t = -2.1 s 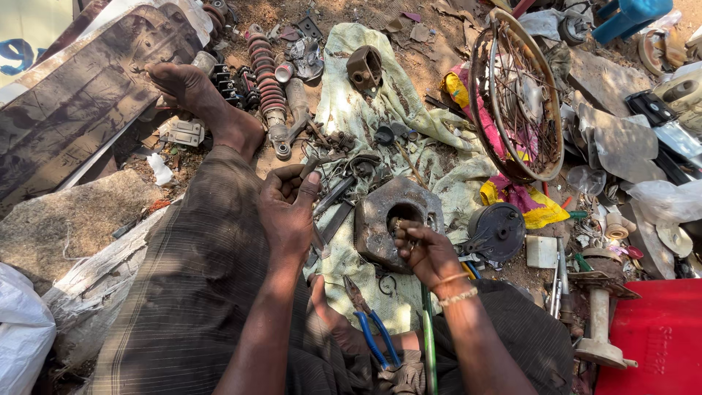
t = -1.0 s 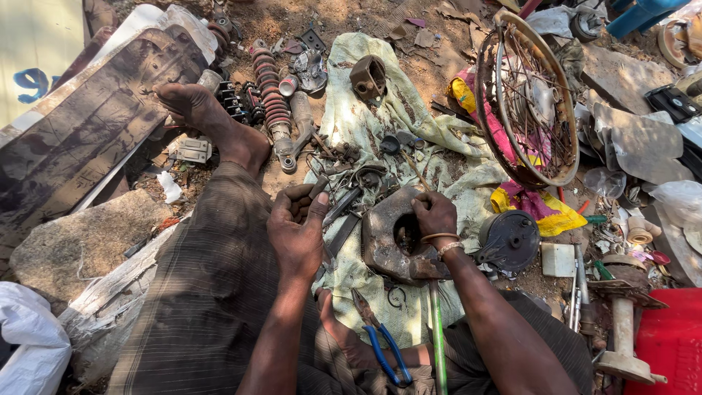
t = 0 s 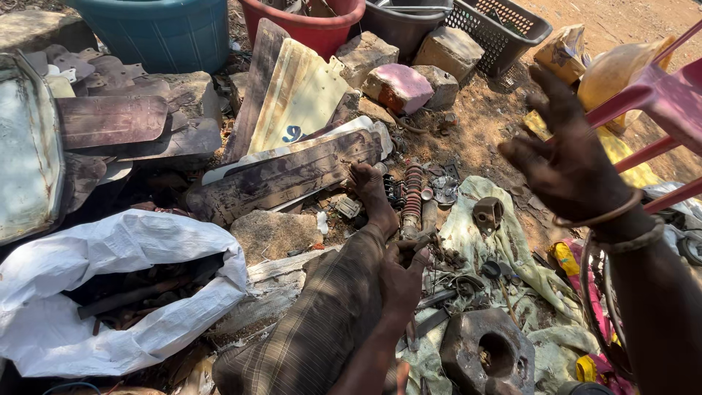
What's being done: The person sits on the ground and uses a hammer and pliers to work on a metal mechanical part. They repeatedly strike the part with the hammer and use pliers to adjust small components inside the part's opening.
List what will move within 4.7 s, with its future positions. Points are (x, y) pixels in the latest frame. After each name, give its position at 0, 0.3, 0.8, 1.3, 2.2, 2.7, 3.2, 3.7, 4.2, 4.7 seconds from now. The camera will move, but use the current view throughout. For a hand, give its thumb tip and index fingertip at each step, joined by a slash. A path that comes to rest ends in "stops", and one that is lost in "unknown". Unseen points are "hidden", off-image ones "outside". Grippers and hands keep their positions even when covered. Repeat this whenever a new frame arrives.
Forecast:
green-handled hammer: outside outside outside outside outside (503, 381) (499, 380) (503, 382) (523, 391) (527, 391)
small metal part: (423, 241) (426, 240) (462, 298) (461, 339) (445, 347) (445, 351) (440, 349) (443, 351) (441, 361) (444, 355)
left hand: (425, 250)/(417, 248) (433, 253)/(427, 250) (460, 303)/(460, 291) (462, 342)/(459, 333) (447, 347)/(444, 346) (446, 353)/(437, 352) (445, 354)/(434, 351) (445, 350)/(435, 348) (440, 356)/(433, 354) (440, 358)/(433, 354)
right hand: (500, 155)/(532, 75) (501, 318)/(495, 286) outside outside outside (484, 382)/(493, 370) (485, 388)/(488, 376) (491, 388)/(494, 378) outside/(507, 393) outside

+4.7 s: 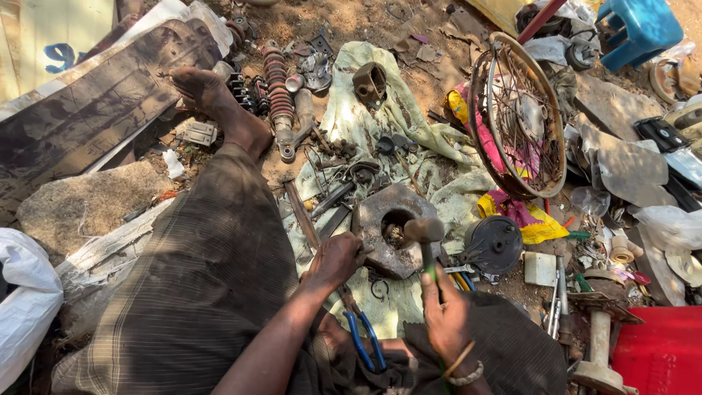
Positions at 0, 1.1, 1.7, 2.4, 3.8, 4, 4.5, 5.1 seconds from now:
green-handled hammer: (429, 267) (413, 287) (418, 289) (418, 273) (425, 276) (406, 277) (418, 258) (413, 283)
left hand: (363, 255)/(356, 254) (362, 247)/(359, 249) (366, 244)/(367, 232) (358, 249)/(357, 249) (360, 248)/(354, 246) (359, 245)/(352, 244) (357, 246)/(354, 246) (362, 242)/(358, 245)
right hand: (427, 279)/(423, 270) (417, 293)/(406, 288) (425, 289)/(407, 285) (416, 279)/(422, 262) (412, 274)/(422, 256) (402, 278)/(410, 261) (417, 271)/(426, 253) (410, 288)/(417, 277)

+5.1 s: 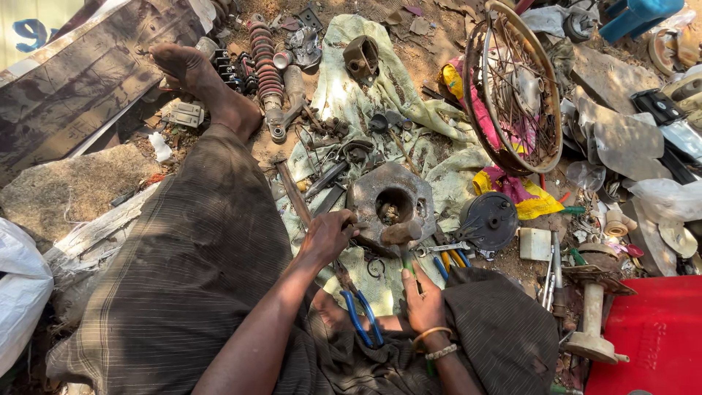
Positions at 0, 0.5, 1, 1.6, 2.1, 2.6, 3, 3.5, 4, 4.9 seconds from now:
green-handled hammer: (408, 267) (408, 252) (404, 251) (402, 256) (406, 271) (409, 258) (409, 255) (410, 263) (398, 257) (392, 262)
left hand: (356, 228)/(352, 231) (358, 231)/(353, 232) (353, 231)/(346, 213) (345, 221)/(353, 207) (356, 233)/(354, 229) (354, 236)/(352, 234) (354, 237)/(352, 235) (354, 236)/(352, 235) (353, 229)/(353, 229) (353, 231)/(352, 229)
right hand: (405, 272)/(412, 261) (399, 260)/(411, 244) (401, 253)/(415, 237) (398, 258)/(406, 243) (402, 278)/(413, 263) (407, 277)/(415, 261) (407, 271)/(413, 254) (400, 267)/(411, 245) (396, 259)/(407, 241) (396, 263)/(399, 257)

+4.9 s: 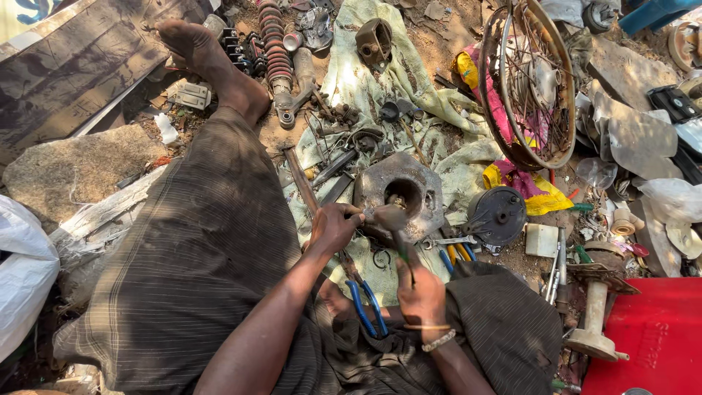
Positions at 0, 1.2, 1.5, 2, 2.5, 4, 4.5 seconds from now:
green-handled hammer: (401, 250) (424, 275) (424, 275) (424, 275) (424, 275) (416, 249) (412, 243)
small metal part: (362, 217) (361, 196) (357, 192) (352, 182) (353, 184) (369, 219) (369, 212)
left hand: (362, 218)/(361, 216) (356, 191)/(352, 184) (355, 189)/(351, 182) (349, 184)/(344, 179) (348, 179)/(344, 174) (364, 215)/(363, 214) (366, 209)/(362, 214)
right hand: (405, 250)/(408, 245) (380, 223)/(383, 214) (381, 219)/(383, 212) (395, 242)/(386, 243) (316, 157)/(296, 135) (411, 255)/(416, 245) (411, 250)/(420, 244)

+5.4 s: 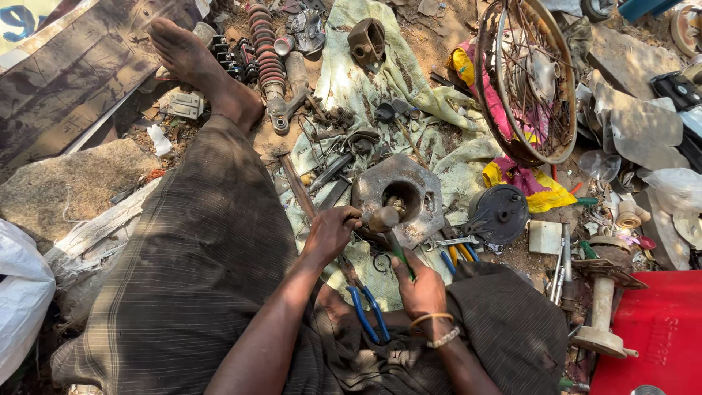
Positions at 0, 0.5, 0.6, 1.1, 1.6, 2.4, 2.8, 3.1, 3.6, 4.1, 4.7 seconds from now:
green-handled hammer: (398, 250) (413, 247) (434, 236) (432, 258) (439, 279) stops
small metal part: (363, 223) (360, 231) (362, 223) (361, 221) (371, 218) (378, 212) (386, 216) (391, 213) stops
left hand: (358, 220)/(361, 219) (360, 224)/(363, 224) (360, 224)/(360, 220) (362, 219)/(361, 217) (372, 219)/(368, 212) (373, 207)/(378, 207) (380, 210)/(380, 211) (386, 214)/(384, 203) (387, 206)/(385, 200) (397, 224)/(391, 209) (392, 208)/(388, 208)
right hand: (403, 258)/(411, 247) (411, 252)/(420, 244) (429, 253)/(437, 240) (434, 261)/(421, 259) (428, 254)/(434, 245) (402, 237)/(402, 227) (396, 226)/(393, 220) (405, 222)/(399, 217) (414, 222)/(410, 219) (405, 217)/(402, 207) (398, 218)/(399, 204)

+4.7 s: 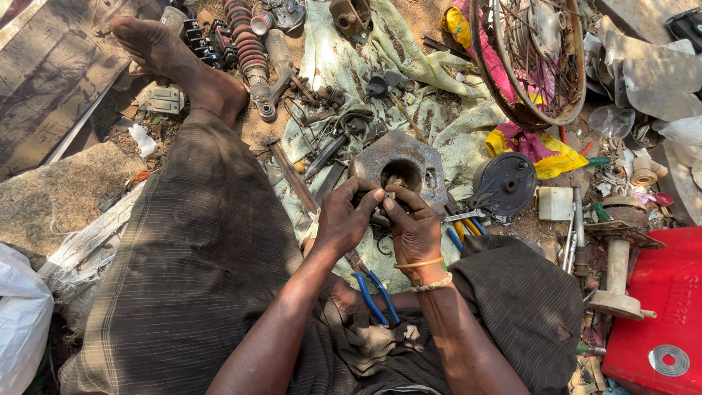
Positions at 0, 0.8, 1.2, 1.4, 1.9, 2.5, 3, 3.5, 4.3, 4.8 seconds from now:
small metal part: (386, 195) (366, 215) (370, 210) (356, 201) (378, 197) (381, 196) (366, 174) (360, 173) (375, 182) (377, 203)
left hand: (382, 192)/(379, 193) (367, 190)/(371, 214) (364, 210)/(368, 211) (351, 202)/(352, 205) (385, 201)/(371, 194) (382, 199)/(375, 190) (363, 173)/(359, 171) (352, 166)/(359, 173) (373, 182)/(370, 182) (377, 199)/(372, 201)
right hand: (390, 202)/(390, 187) (401, 209)/(381, 209) (411, 212)/(395, 209) (421, 220)/(411, 217) (436, 235)/(423, 232) (437, 236)/(421, 233) (394, 215)/(394, 211) (392, 186)/(389, 185) (408, 194)/(400, 195) (438, 226)/(434, 227)

